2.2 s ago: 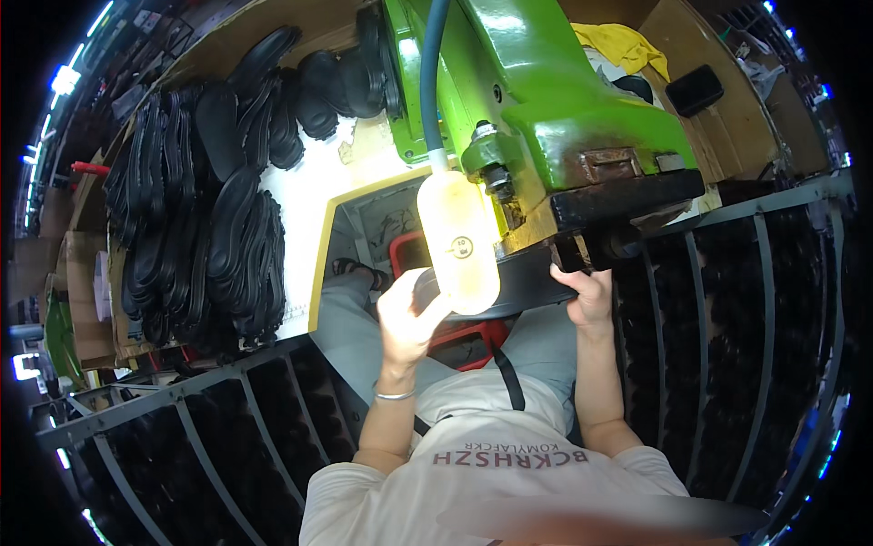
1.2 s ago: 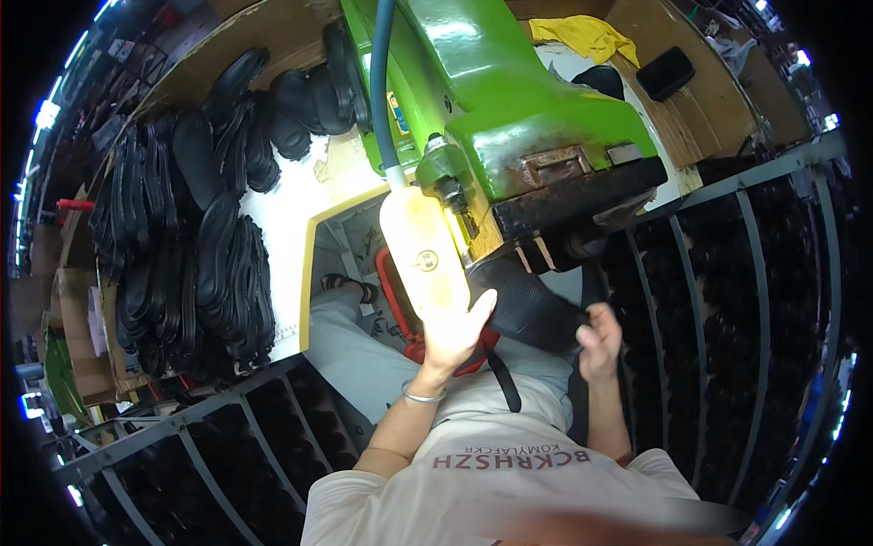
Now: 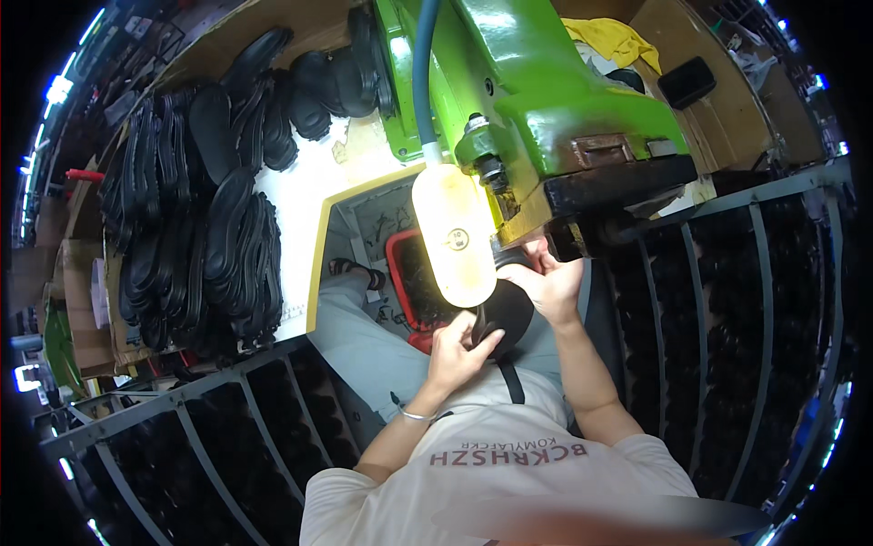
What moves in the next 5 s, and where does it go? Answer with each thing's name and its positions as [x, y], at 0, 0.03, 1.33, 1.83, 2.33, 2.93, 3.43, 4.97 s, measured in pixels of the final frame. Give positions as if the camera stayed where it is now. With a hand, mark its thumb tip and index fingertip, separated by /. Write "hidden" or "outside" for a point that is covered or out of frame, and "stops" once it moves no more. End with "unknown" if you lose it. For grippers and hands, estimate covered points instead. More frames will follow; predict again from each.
black rubber shoe sole: hidden hidden [392, 245] [501, 326] [537, 309] [508, 280] [498, 307] [501, 301]
left hand: [492, 335]/[481, 325] [494, 329]/[482, 315] [355, 291]/[353, 271] [499, 291]/[482, 272] [509, 271]/[503, 270] [445, 297]/[434, 273] [487, 288]/[480, 264] [486, 343]/[474, 334]
right hand: [494, 270]/[520, 234] [498, 272]/[528, 241] [564, 257]/[551, 252] [513, 354]/[511, 324] [535, 354]/[536, 320] [563, 261]/[569, 232] [501, 271]/[513, 237] [493, 263]/[515, 207]

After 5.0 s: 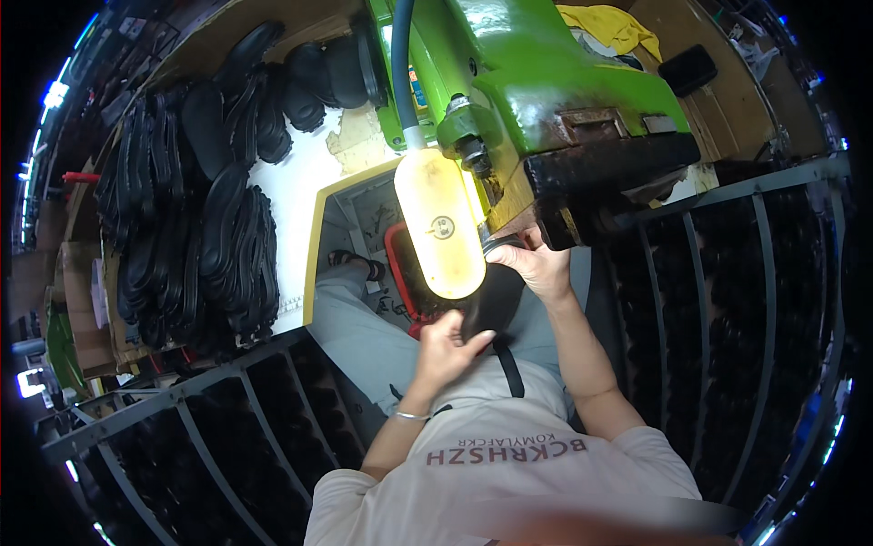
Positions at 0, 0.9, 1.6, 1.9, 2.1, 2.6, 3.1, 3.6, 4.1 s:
black rubber shoe sole: [492, 295] [674, 154] [673, 156] [673, 157] [672, 157] [672, 157] [672, 157] [672, 157] hidden
black rubber shoe sole: [371, 64] [371, 64] [374, 64] [338, 115] [391, 250] [502, 313] [536, 296] [517, 262] [540, 243]
left hand: [483, 336]/[471, 327] [416, 218]/[398, 193] [390, 107]/[359, 89] [341, 158]/[328, 147] [356, 291]/[353, 280] [505, 293]/[493, 260] [525, 260]/[520, 254] [473, 269]/[464, 247] [516, 272]/[504, 253]
right hand: [487, 255]/[509, 198] [666, 183]/[681, 192] [620, 202]/[649, 187] [544, 243]/[556, 226] [504, 265]/[490, 261] [519, 333]/[524, 302] [553, 332]/[549, 296] [581, 232]/[588, 201] [607, 203]/[617, 172]

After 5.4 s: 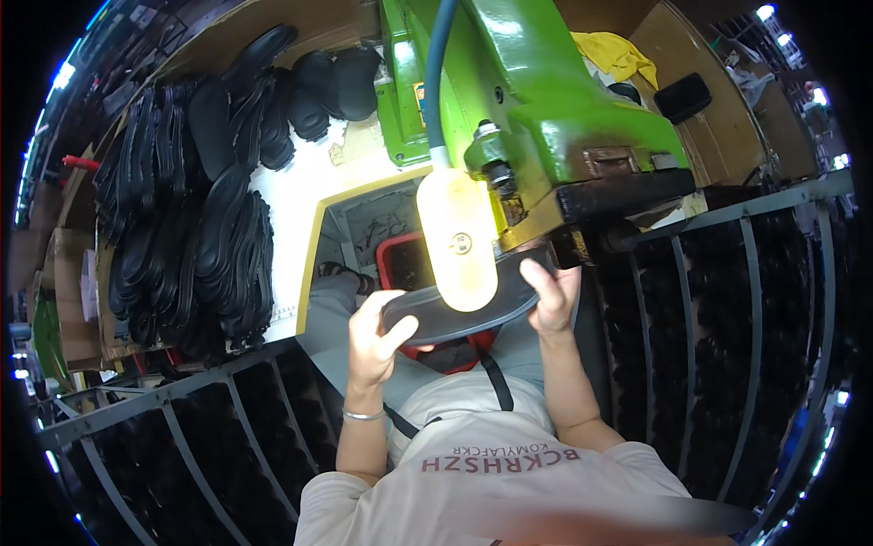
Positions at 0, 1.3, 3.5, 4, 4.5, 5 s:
black rubber shoe sole: [464, 306] [497, 285] hidden hidden hidden hidden
black rubber shoe sole: [356, 83] [356, 83] [410, 280] [518, 318] [527, 313] [542, 299]
left hand: [419, 321]/[412, 298] [442, 311]/[424, 281] [369, 309]/[360, 299] [529, 296]/[525, 286] [528, 276]/[525, 266] [494, 284]/[490, 273]
right hand: [527, 264]/[536, 229] [543, 259]/[553, 230] [514, 236]/[500, 234] [510, 364]/[504, 335] [521, 363]/[514, 332] [594, 312]/[598, 276]

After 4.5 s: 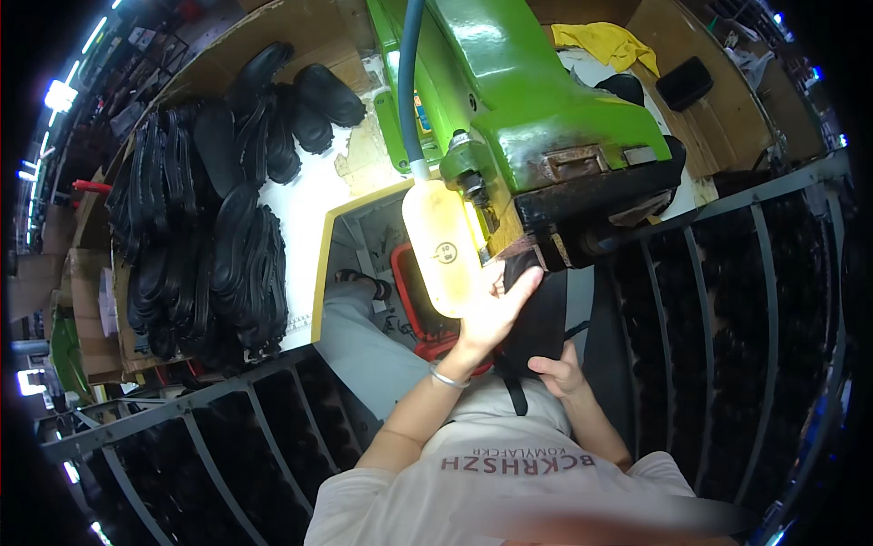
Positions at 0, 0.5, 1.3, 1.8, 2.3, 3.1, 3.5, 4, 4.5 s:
black rubber shoe sole: [533, 314] [545, 294] [469, 313] [528, 312] [515, 292] [516, 311] [502, 327] [605, 250] [598, 119]
left hand: [532, 278]/[528, 267] [500, 287]/[496, 276] [435, 347]/[428, 333] [506, 281]/[502, 275] [464, 310]/[451, 283] [511, 334]/[505, 317] [477, 300]/[470, 290] [213, 271]/[198, 272] [139, 195]/[123, 221]
right hand: [531, 364]/[524, 334] [602, 309]/[605, 274] [512, 274]/[520, 242] [541, 367]/[538, 338] [580, 255]/[575, 238] [503, 279]/[534, 256] [502, 288]/[517, 262] [638, 236]/[631, 222] [570, 181]/[555, 173]

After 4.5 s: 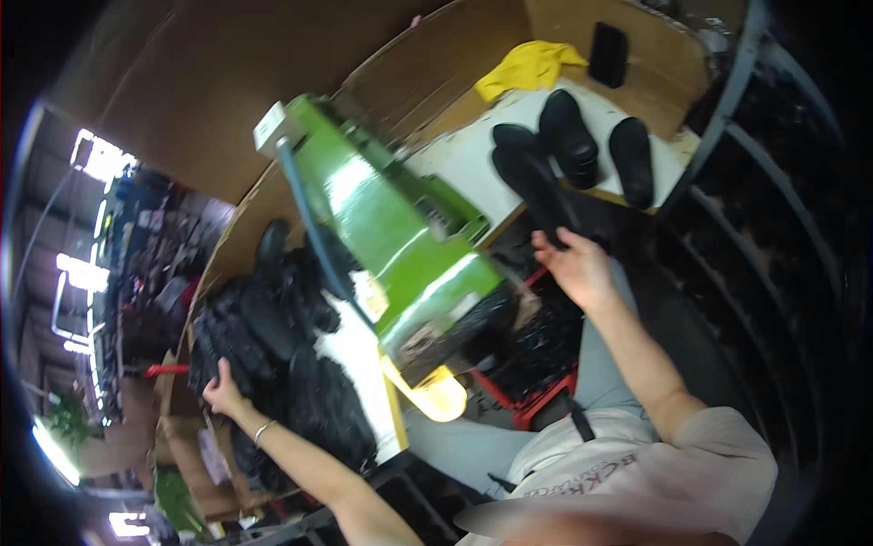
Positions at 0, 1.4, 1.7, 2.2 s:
black rubber shoe sole: hidden [580, 351] [554, 336] [550, 331]
left hand: [222, 361]/[214, 381] [537, 351]/[528, 344] [517, 357]/[503, 347] [513, 364]/[496, 347]
right hand: [563, 228]/[548, 227] [614, 366]/[607, 330] [590, 279]/[585, 256] [584, 273]/[584, 256]

